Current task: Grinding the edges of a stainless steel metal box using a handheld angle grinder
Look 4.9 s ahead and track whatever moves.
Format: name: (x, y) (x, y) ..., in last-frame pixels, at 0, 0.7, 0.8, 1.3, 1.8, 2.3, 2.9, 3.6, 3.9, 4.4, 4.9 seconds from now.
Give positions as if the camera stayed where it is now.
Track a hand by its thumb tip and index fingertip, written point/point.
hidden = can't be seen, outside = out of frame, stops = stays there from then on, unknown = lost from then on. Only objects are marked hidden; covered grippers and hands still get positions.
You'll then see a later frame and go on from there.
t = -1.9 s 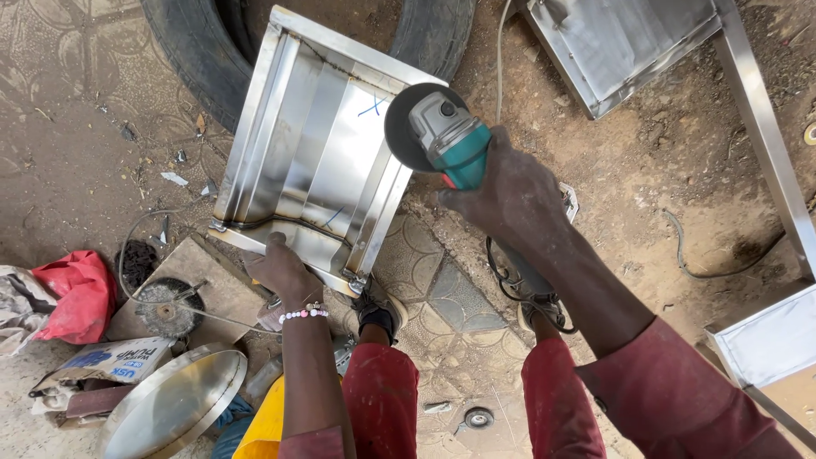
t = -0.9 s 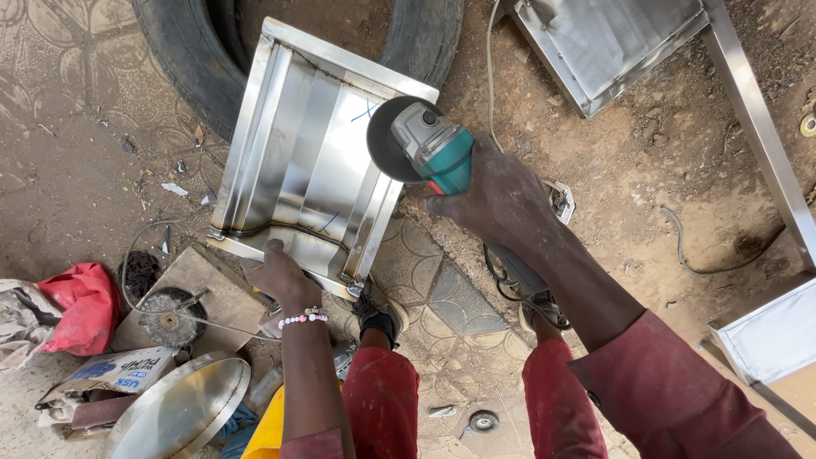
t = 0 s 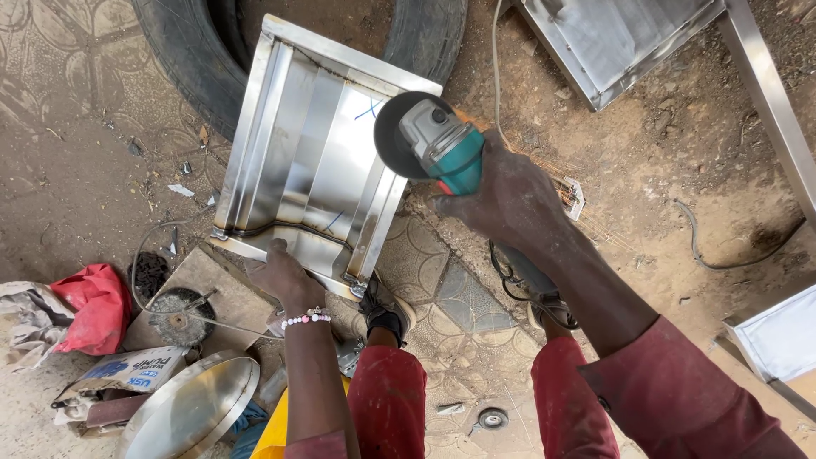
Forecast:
teal angle grinder: (460, 163) (468, 175) (472, 166) (475, 166) (471, 155) (463, 146) (454, 152) (455, 143) (459, 137) (476, 125) (460, 156)
left hand: (280, 252)/(269, 250) (281, 253)/(266, 250) (281, 251)/(265, 249) (283, 251)/(267, 248) (297, 243)/(276, 247) stops
right hand: (439, 204)/(479, 151) (445, 217)/(480, 167) (447, 207)/(485, 157) (439, 200)/(483, 155) (426, 185)/(465, 146) (437, 184)/(477, 134) (434, 194)/(470, 130) (429, 182)/(468, 133) (431, 180)/(468, 131) (451, 180)/(473, 111) (433, 202)/(456, 137)

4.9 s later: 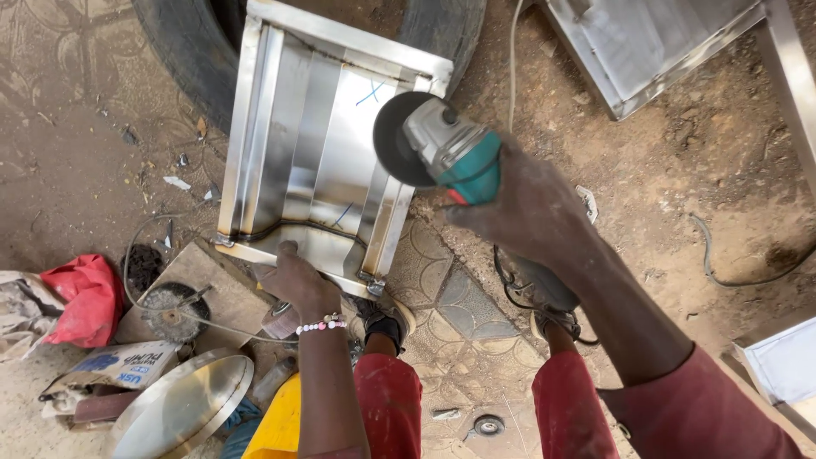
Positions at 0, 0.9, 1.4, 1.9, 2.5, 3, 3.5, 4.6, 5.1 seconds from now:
stainless steel box: (326, 149) (333, 146) (331, 145) (327, 146) (325, 145) (330, 140) (321, 136) (350, 175) (404, 194)
teal angle grinder: (474, 170) (497, 130) (500, 152) (497, 143) (492, 142) (477, 145) (550, 198) (530, 259) (427, 167)
left hand: (297, 248)/(277, 251) (298, 248)/(283, 252) (301, 248)/(284, 250) (302, 249)/(283, 250) (303, 248)/(283, 252) (301, 239)/(280, 248) (276, 236)/(273, 254) (294, 237)/(278, 242) (369, 280)/(347, 267)
right hand: (444, 219)/(471, 148) (452, 144)/(481, 131) (462, 165)/(480, 157) (452, 160)/(475, 147) (447, 180)/(491, 137) (445, 187)/(486, 135) (497, 216)/(525, 187) (488, 293)/(518, 258) (383, 209)/(445, 151)

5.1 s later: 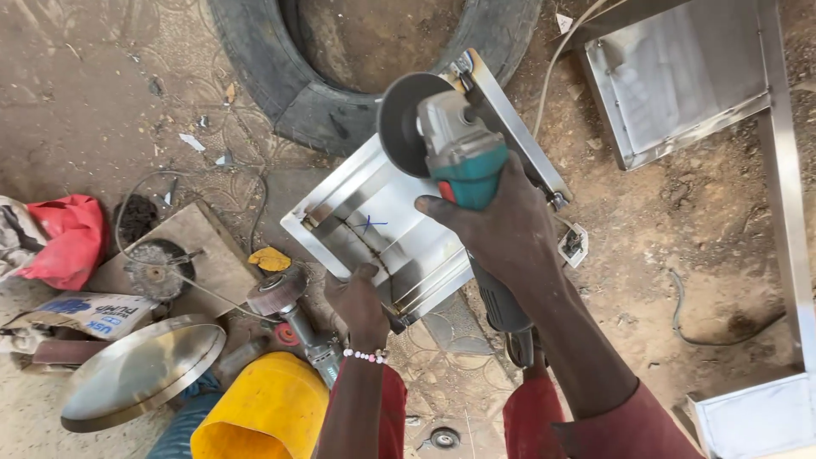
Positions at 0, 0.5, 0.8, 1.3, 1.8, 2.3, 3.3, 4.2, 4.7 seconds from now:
stainless steel box: (423, 198) (386, 181) (387, 181) (388, 179) (382, 175) stops
teal angle grinder: (469, 175) (425, 125) (391, 112) (387, 110) (377, 110) (376, 102) (383, 98) (371, 108) (378, 106)
left hand: (374, 273)/(354, 257) (361, 274)/(330, 261) (362, 279)/(332, 274) (355, 276)/(331, 272) (352, 268)/(321, 284) (351, 269)/(311, 271) (352, 268)/(322, 286) (349, 265)/(316, 265) (350, 263)/(323, 257)
right hand: (424, 204)/(486, 163) (375, 158)/(440, 121) (353, 152)/(410, 105) (360, 148)/(408, 104) (341, 152)/(398, 94) (341, 148)/(402, 93) (349, 142)/(408, 94) (339, 152)/(399, 97) (343, 150)/(402, 98)

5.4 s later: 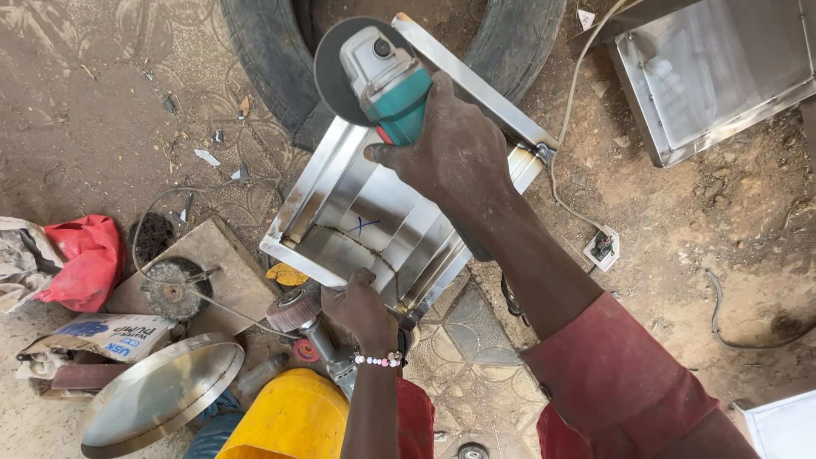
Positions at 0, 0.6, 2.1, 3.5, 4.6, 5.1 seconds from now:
teal angle grinder: (404, 107) (410, 100) (414, 122) (416, 124) outside outside
left hand: (371, 275)/(325, 281) (368, 276)/(344, 291) (372, 279)/(323, 291) (368, 278)/(345, 296) (358, 269)/(322, 282) (352, 266)/(314, 282)
right hand: (368, 155)/(432, 101) (374, 150)/(436, 101) (374, 165)/(429, 75) (378, 165)/(437, 92) (433, 53)/outside (417, 43)/outside

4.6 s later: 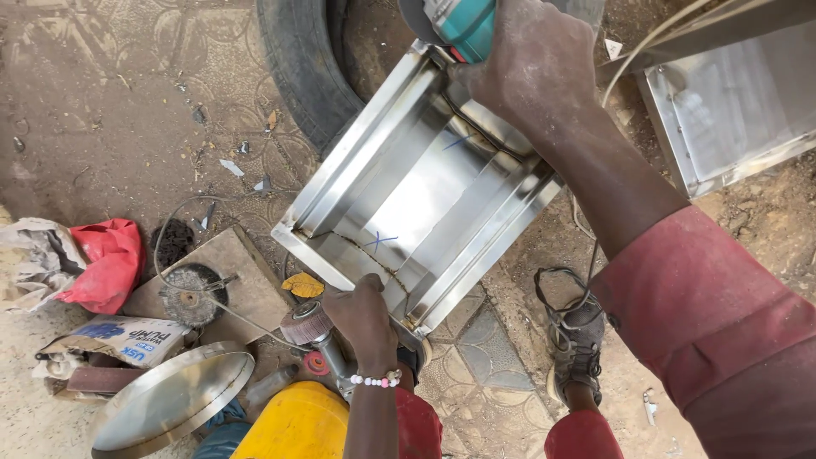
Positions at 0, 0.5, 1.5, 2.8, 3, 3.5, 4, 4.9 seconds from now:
teal angle grinder: (469, 28) (462, 25) (452, 27) (449, 32) (448, 28) (503, 79) (456, 169) (425, 117)
left hand: (378, 288)/(343, 300) (373, 285)/(335, 299) (366, 282)/(327, 289) (364, 280)/(325, 289) (364, 277)/(329, 285) (363, 280)/(325, 285) (361, 275)/(339, 279) (362, 276)/(333, 288)
right hand: (466, 80)/outside (450, 69)/outside (440, 76)/(485, 11) (437, 75)/(481, 21) (436, 77)/(479, 19) (441, 120)/(526, 66) (405, 192)/(444, 161) (379, 151)/(457, 108)

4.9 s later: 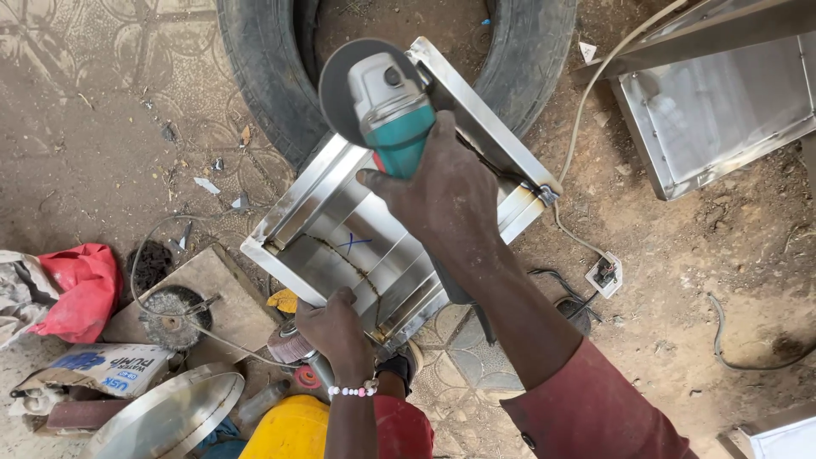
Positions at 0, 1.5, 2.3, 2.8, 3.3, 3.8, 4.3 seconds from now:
stainless steel box: (398, 201) (397, 205) (396, 198) (387, 195) (386, 190) (359, 152) (355, 147)
teal angle grinder: (403, 140) (401, 132) (400, 124) (541, 272) (543, 268) (585, 251) (528, 182)
left hand: (349, 299)/(320, 314) (351, 298)/(328, 308) (359, 305)/(321, 289) (352, 295)/(301, 307) (354, 296)/(318, 287) (342, 252)/(319, 262) (350, 251)/(316, 256)
right hand: (358, 177)/(435, 129) (362, 168)/(433, 120) (384, 164)/(433, 119) (501, 295)/(562, 245) (511, 294)/(561, 261) (546, 288)/(592, 241) (495, 217)/(547, 179)

